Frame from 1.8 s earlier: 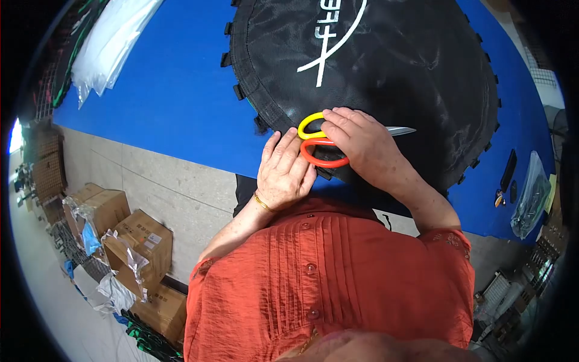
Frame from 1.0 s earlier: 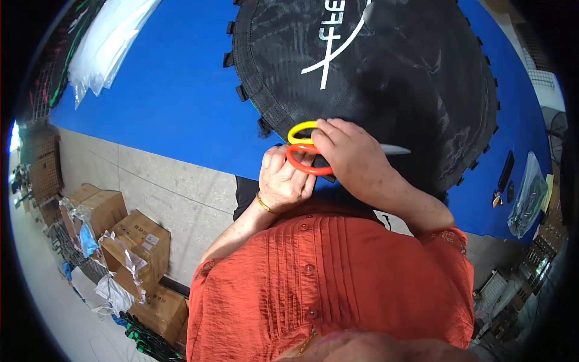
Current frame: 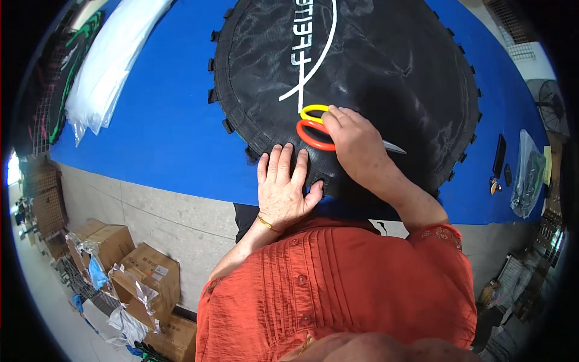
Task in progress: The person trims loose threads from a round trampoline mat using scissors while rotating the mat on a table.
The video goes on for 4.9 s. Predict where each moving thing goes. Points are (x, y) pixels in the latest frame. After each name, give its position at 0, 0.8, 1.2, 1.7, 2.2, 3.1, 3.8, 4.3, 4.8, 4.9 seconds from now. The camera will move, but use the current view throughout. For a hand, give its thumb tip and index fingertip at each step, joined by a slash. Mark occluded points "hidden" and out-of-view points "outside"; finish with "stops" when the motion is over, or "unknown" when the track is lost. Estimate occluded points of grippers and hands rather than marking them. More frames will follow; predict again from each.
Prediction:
scissors with red and yellow handles: (337, 133) (330, 112) (342, 118) (359, 100) (371, 117) (359, 176) (375, 177) (383, 170) (379, 172) (378, 171)
round black trampoline mat: (346, 74) (350, 73) (353, 77) (356, 74) (361, 77) (362, 81) (378, 96) (369, 88) (377, 86) (379, 86)
right hand: (334, 132)/(329, 115) (324, 114)/(322, 102) (338, 117)/(336, 103) (357, 97)/(354, 87) (368, 115)/(366, 103) (358, 176)/(354, 157) (371, 177)/(371, 162) (382, 170)/(381, 156) (373, 172)/(375, 155) (372, 173)/(375, 155)

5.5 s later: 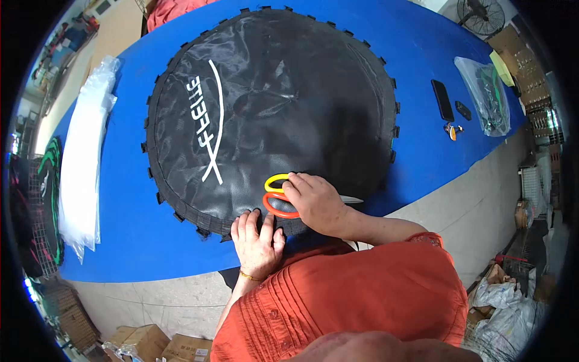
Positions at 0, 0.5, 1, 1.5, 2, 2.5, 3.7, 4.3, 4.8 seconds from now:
scissors with red and yellow handles: (301, 197) (295, 184) (340, 156) (321, 194) (344, 136) (336, 182) (322, 137) (320, 117) (327, 139)
round black trampoline mat: (271, 118) (274, 114) (281, 111) (245, 114) (235, 123) (237, 136) (237, 137) (233, 136) (230, 138)
left hand: (279, 232)/(270, 215) (280, 230)/(270, 212) (298, 236)/(292, 207) (182, 230)/(180, 217) (310, 214)/(303, 188) (274, 227)/(274, 213) (323, 202)/(312, 176) stops
right hand: (293, 200)/(288, 184) (289, 191)/(279, 179) (336, 159)/(331, 148) (323, 198)/(313, 187) (344, 136)/(336, 129) (338, 185)/(327, 176) (330, 140)/(326, 133) (324, 121)/(324, 115) (322, 139)/(324, 137)

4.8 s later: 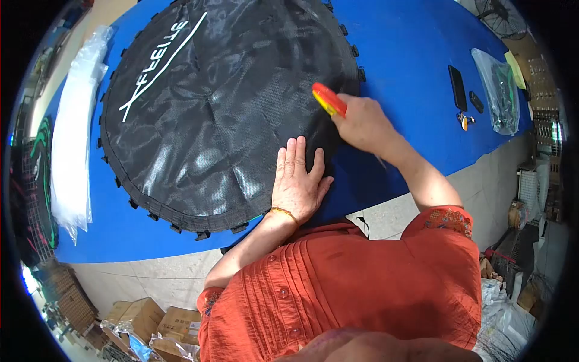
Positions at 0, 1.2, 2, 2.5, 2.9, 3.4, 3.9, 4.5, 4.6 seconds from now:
scissors with red and yellow handles: (340, 111) (322, 119) (296, 136) (289, 131) (285, 131) (280, 128) (279, 128) (276, 148) (268, 155)
round black trampoline mat: (230, 104) (227, 101) (217, 105) (216, 105) (217, 105) (217, 104) (217, 104) (211, 102) (208, 103)
right hand: (336, 111)/(337, 109) (326, 117)/(319, 110) (290, 141)/(283, 131) (281, 136)/(275, 123) (278, 135)/(272, 123) (272, 133)/(268, 122) (271, 132)/(268, 122) (268, 153)/(261, 140) (261, 159)/(252, 146)

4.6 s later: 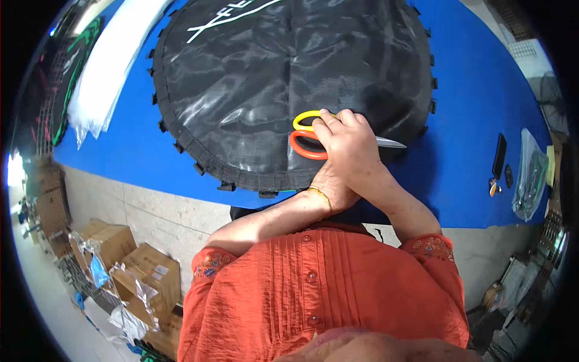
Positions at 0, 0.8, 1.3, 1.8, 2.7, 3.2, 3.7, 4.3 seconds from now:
scissors with red and yellow handles: (332, 137) (295, 159) (284, 144) (252, 156) (304, 69) (307, 83) (309, 88) (348, 52)
round black trampoline mat: (293, 62) (275, 65) (276, 63) (270, 67) (281, 66) (281, 67) (282, 66) (289, 66)
right hand: (323, 137)/(320, 122) (289, 158)/(282, 144) (277, 146)/(271, 135) (248, 164)/(238, 154) (300, 68)/(299, 63) (302, 79)/(300, 71) (302, 87)/(299, 77) (346, 48)/(346, 42)

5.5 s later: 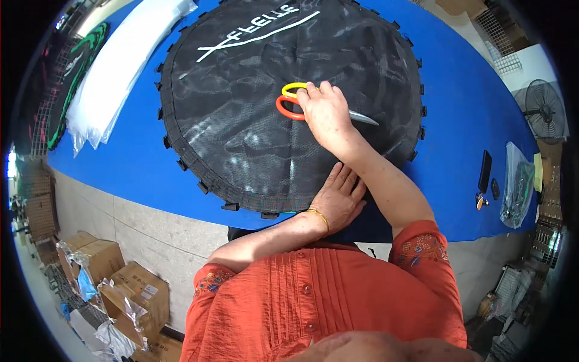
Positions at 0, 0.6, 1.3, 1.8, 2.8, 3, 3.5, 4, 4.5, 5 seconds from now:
scissors with red and yellow handles: (314, 107) (299, 98) (302, 121) (308, 111) (296, 154) (286, 149) (281, 150) (277, 165) (265, 170) (360, 125)
round black trampoline mat: (292, 91) (291, 92) (283, 89) (283, 90) (280, 92) (280, 93) (278, 92) (276, 96) (279, 93) (301, 89)
right hand: (308, 107)/(306, 96) (296, 102)/(289, 91) (296, 117)/(292, 106) (306, 109)/(298, 99) (290, 156)/(279, 143) (283, 153)/(270, 138) (277, 152)/(266, 141) (272, 169)/(260, 156) (262, 176)/(249, 164) (355, 124)/(352, 116)

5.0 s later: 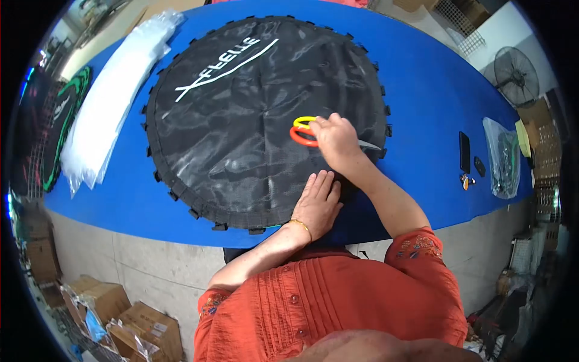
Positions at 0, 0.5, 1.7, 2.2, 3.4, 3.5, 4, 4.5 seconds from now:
scissors with red and yellow handles: (324, 135) (372, 106) (352, 127) (352, 112) stops
round black trampoline mat: (266, 113) (275, 115) (262, 109) (261, 111) (254, 121) stops
left hand: (338, 205)/(337, 182) (334, 205)/(335, 187) (192, 200)/(190, 189) (192, 201)/(189, 189) (438, 221)/(443, 212) (448, 217)/(450, 204) (436, 230)/(450, 222) (439, 212)/(452, 210)
right hand: (319, 135)/(316, 129) (370, 105)/(369, 102) (350, 125)/(349, 122) (348, 109)/(347, 101) (349, 108)/(345, 99) stops

